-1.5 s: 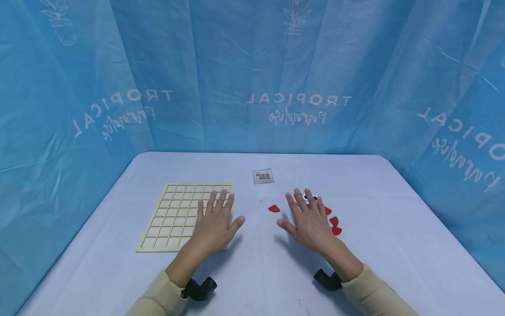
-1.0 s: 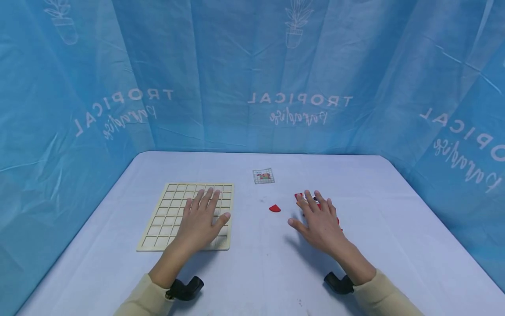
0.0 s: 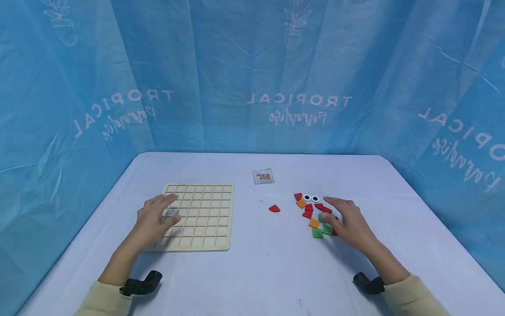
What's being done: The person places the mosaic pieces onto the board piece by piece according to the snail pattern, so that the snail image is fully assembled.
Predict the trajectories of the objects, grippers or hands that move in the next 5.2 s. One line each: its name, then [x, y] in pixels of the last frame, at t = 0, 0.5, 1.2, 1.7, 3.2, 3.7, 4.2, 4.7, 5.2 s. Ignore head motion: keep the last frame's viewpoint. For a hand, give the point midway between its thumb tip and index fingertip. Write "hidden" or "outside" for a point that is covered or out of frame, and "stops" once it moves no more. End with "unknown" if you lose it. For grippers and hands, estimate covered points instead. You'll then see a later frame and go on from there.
wooden grid board: [189, 215] [189, 215] [189, 215] [189, 215] [194, 216] [207, 218] [235, 224] [254, 227] [258, 229]
red quarter-circle tile: [335, 221] [335, 221] [335, 221] [335, 221] [334, 220] [333, 220] [325, 212] [309, 209] [288, 206]
red quarter-circle tile: [275, 209] [275, 209] [275, 209] [275, 209] [275, 209] [275, 209] [281, 209] [296, 209] hidden
left hand: [174, 205] [162, 207] [152, 211] [151, 211] [156, 212] [167, 214] [193, 219] [211, 223] [215, 225]
right hand: [316, 207] [319, 206] [324, 209] [329, 214] [325, 219] [324, 215] [315, 210] [300, 209] [281, 207]

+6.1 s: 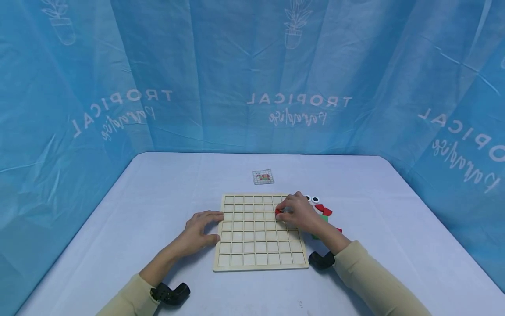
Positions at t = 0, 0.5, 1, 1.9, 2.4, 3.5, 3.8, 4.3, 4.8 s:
right hand: [270, 213] [271, 215] [270, 214] [305, 211] [326, 215] [319, 212] [320, 212] [320, 213] [311, 209]

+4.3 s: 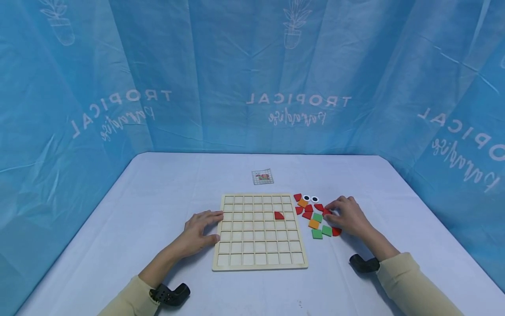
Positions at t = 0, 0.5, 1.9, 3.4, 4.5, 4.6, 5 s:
red quarter-circle tile: [327, 212] [319, 208] [280, 224] stops
right hand: [319, 213] [310, 209] [272, 223] [300, 206] stops

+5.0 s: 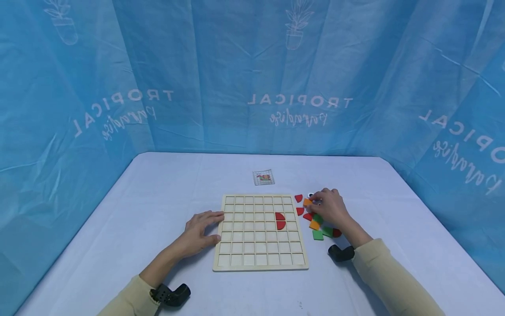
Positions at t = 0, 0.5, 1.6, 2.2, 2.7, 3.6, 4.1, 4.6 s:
orange square tile: [308, 202] [284, 202] [270, 215] stops
right hand: [302, 203] [278, 203] [264, 216] [280, 208] [307, 222] [306, 233] [307, 232] [305, 228]

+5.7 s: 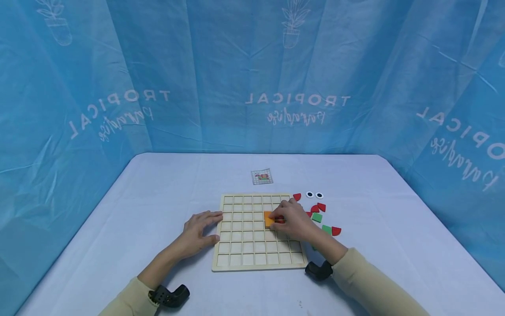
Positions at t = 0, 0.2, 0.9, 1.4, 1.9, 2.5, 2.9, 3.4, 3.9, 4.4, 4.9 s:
red quarter-circle tile: [315, 209] [315, 209] [315, 209] [315, 209] [315, 209] [315, 209] [312, 205] [283, 205] [260, 209] [258, 214] [258, 215]
right hand: [263, 223] [264, 223] [267, 220] [304, 208] [314, 206] [310, 209] [306, 206] [279, 205] [257, 209] [253, 214] [253, 215]

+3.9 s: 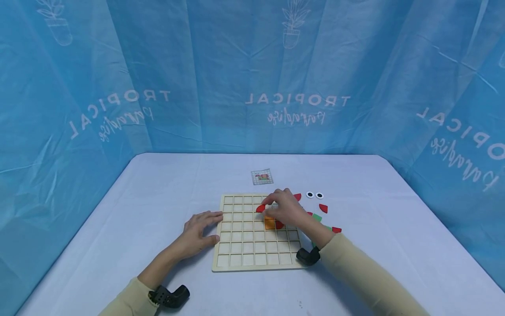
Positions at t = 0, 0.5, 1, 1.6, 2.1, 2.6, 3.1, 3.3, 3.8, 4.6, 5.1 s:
red quarter-circle tile: [324, 208] [324, 208] [324, 208] [324, 208] [324, 208] [324, 208] [323, 207] [323, 207] [321, 203] [270, 216] [259, 222]
right hand: [257, 209] [253, 214] [253, 215] [254, 215] [281, 202] [312, 204] [318, 208] [319, 209] [317, 205] [266, 218] [255, 222]

